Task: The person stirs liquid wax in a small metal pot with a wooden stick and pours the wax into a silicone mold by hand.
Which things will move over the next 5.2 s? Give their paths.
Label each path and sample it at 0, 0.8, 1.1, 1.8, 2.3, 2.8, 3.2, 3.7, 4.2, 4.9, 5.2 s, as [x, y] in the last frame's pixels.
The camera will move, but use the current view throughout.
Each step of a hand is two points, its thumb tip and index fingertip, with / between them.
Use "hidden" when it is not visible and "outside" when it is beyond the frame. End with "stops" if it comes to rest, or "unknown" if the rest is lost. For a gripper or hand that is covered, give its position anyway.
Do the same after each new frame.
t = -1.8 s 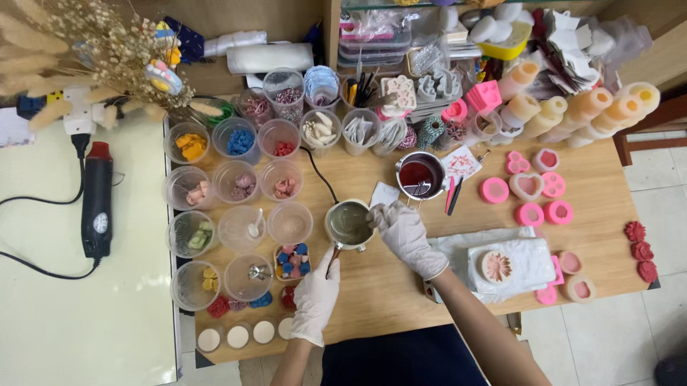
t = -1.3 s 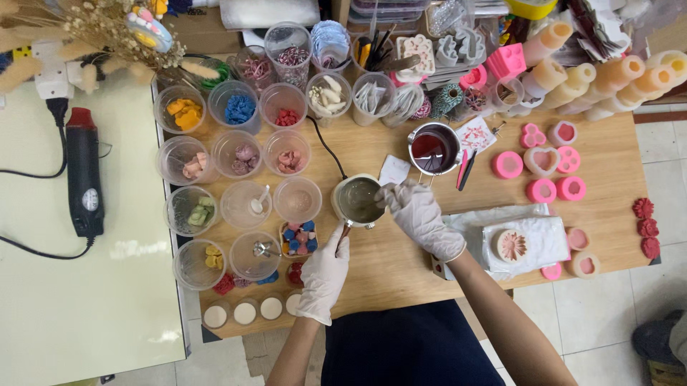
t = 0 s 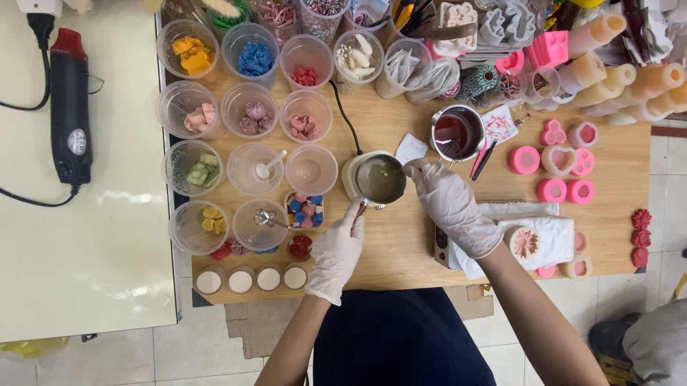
wooden stirring stick: [397, 172] [399, 186] [398, 189] [392, 178] [395, 183] [401, 188] [394, 182] [390, 186] [406, 179] [395, 186] [397, 176]
right hand: [413, 168]/[410, 168] [418, 171]/[414, 179] [419, 174]/[415, 176] [407, 180]/[400, 178] [409, 184]/[405, 185] [415, 184]/[411, 185] [403, 185]/[398, 181] [402, 186]/[404, 182] [414, 181]/[412, 177] [408, 181]/[403, 182] [417, 175]/[407, 174]

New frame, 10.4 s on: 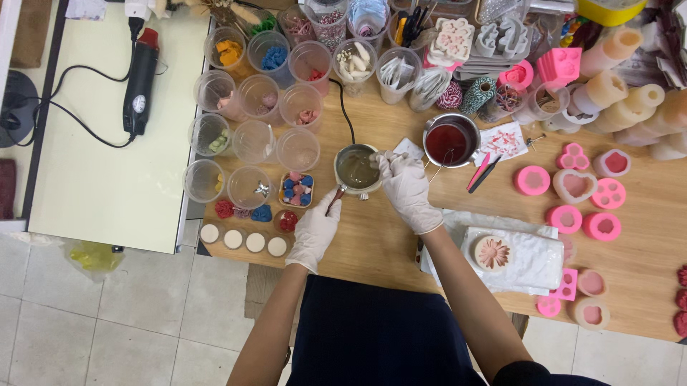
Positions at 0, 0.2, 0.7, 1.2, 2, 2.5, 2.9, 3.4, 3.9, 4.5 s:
left hand: [339, 201]/[337, 187] [339, 201]/[337, 187] [339, 201]/[335, 187] [339, 201]/[336, 187] [340, 201]/[337, 188] [340, 200]/[336, 187] [340, 200]/[338, 188] [341, 201]/[337, 188] [344, 201]/[341, 188] [334, 219]/[329, 208]
right hand: [380, 157]/[375, 160] [380, 159]/[376, 166] [381, 158]/[376, 161] [382, 156]/[376, 161] [377, 155]/[372, 162] [376, 155]/[373, 160] [380, 144]/[382, 148] [378, 150]/[379, 157] [381, 152]/[379, 162] [421, 157]/[421, 166]

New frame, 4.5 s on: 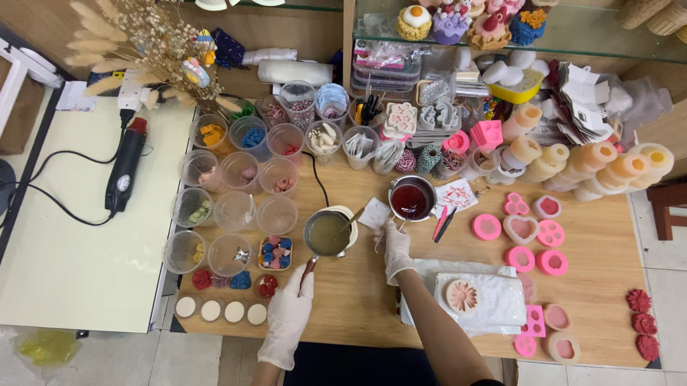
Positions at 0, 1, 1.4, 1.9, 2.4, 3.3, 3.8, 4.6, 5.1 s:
small metal pot with wooden handle: [327, 233] [271, 240] [258, 245] [265, 252] [262, 253] [400, 208] [410, 195] [419, 185] [419, 185]
wooden stirring stick: [351, 221] [293, 221] [279, 223] [285, 232] [284, 232] [424, 197] [429, 189] [437, 179] [437, 179]
steel melting pot with wire handle: [411, 198] [344, 220] [336, 226] stops
small metal spoon: [411, 211] [349, 233] [341, 238] stops
left hand: [311, 277]/[306, 267] [265, 298]/[258, 281] [254, 304]/[250, 286] [261, 314]/[254, 293] [261, 316]/[254, 296] [384, 250]/[381, 238] [398, 222]/[395, 215] [435, 238]/[431, 213] [313, 265]/[336, 268]
right hand: [386, 217]/[387, 225] [339, 257]/[346, 269] [330, 261]/[336, 271] [352, 252]/[355, 250] [342, 242]/[336, 250] [420, 321]/[406, 319] [499, 335]/[477, 329] [570, 294]/[555, 287] [471, 343]/[467, 330]

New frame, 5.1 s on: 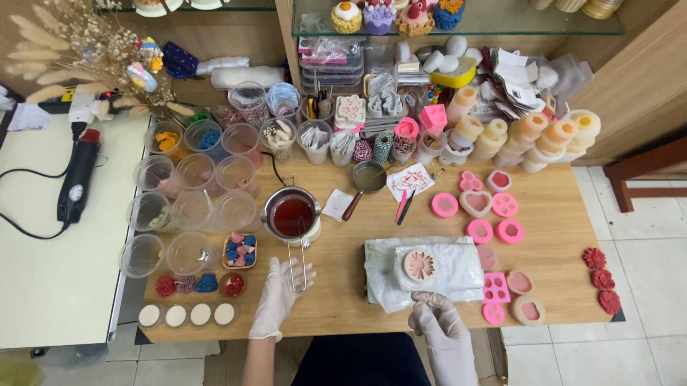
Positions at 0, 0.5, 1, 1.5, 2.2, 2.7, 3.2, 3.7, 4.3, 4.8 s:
steel melting pot with wire handle: [292, 216] [317, 223] [375, 245] [406, 262] [401, 263] [399, 261] [394, 258] [395, 253] [389, 249] [378, 249]
small metal spoon: [299, 225] [331, 235] [382, 264] [413, 258] [412, 256] [407, 260] [405, 258] [411, 256] [421, 254] [424, 256]
left hand: [271, 262]/[296, 262] [302, 269]/[321, 286] [344, 294]/[359, 319] [369, 310]/[380, 340] [367, 311]/[377, 339] [365, 310]/[373, 335] [366, 303]/[372, 328] [365, 296]/[371, 321] [359, 293]/[364, 318] [350, 292]/[356, 314]
right hand: [421, 307]/[417, 296] [355, 298]/[359, 268] [390, 286]/[390, 271] [434, 261]/[427, 247] [438, 274]/[433, 264] [447, 258]/[442, 251] [445, 251]/[439, 249] [449, 250]/[445, 249] [462, 250]/[456, 248] [460, 255]/[456, 251]

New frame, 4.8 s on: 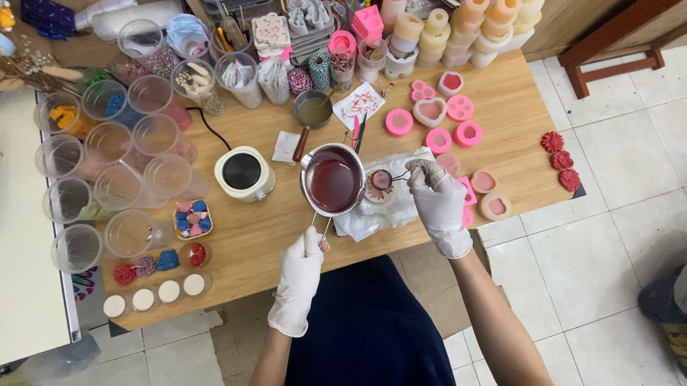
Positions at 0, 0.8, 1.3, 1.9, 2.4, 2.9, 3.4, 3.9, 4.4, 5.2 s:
steel melting pot with wire handle: [333, 180] [333, 180] [342, 182] [352, 182] [352, 180] [350, 179] [336, 174] [333, 173] [335, 171] [352, 176]
small metal spoon: [383, 179] [383, 179] [365, 171] [364, 182] [366, 185] [370, 181] [384, 177] [387, 171] [391, 171] [363, 174]
left hand: [312, 229]/[325, 250] [313, 230]/[327, 252] [319, 231]/[330, 255] [327, 233]/[338, 257] [328, 230]/[338, 253] [327, 228]/[336, 251] [314, 223]/[328, 246] [312, 221]/[324, 244] [314, 220]/[326, 240] [327, 225]/[337, 247]
right hand: [416, 167]/[412, 165] [399, 208]/[388, 193] [415, 165]/[409, 160] [392, 177]/[392, 171] [401, 168]/[399, 165] [410, 164]/[405, 164] [421, 163]/[419, 161] [411, 174]/[409, 169] [413, 175]/[411, 168] [395, 164]/[392, 161]

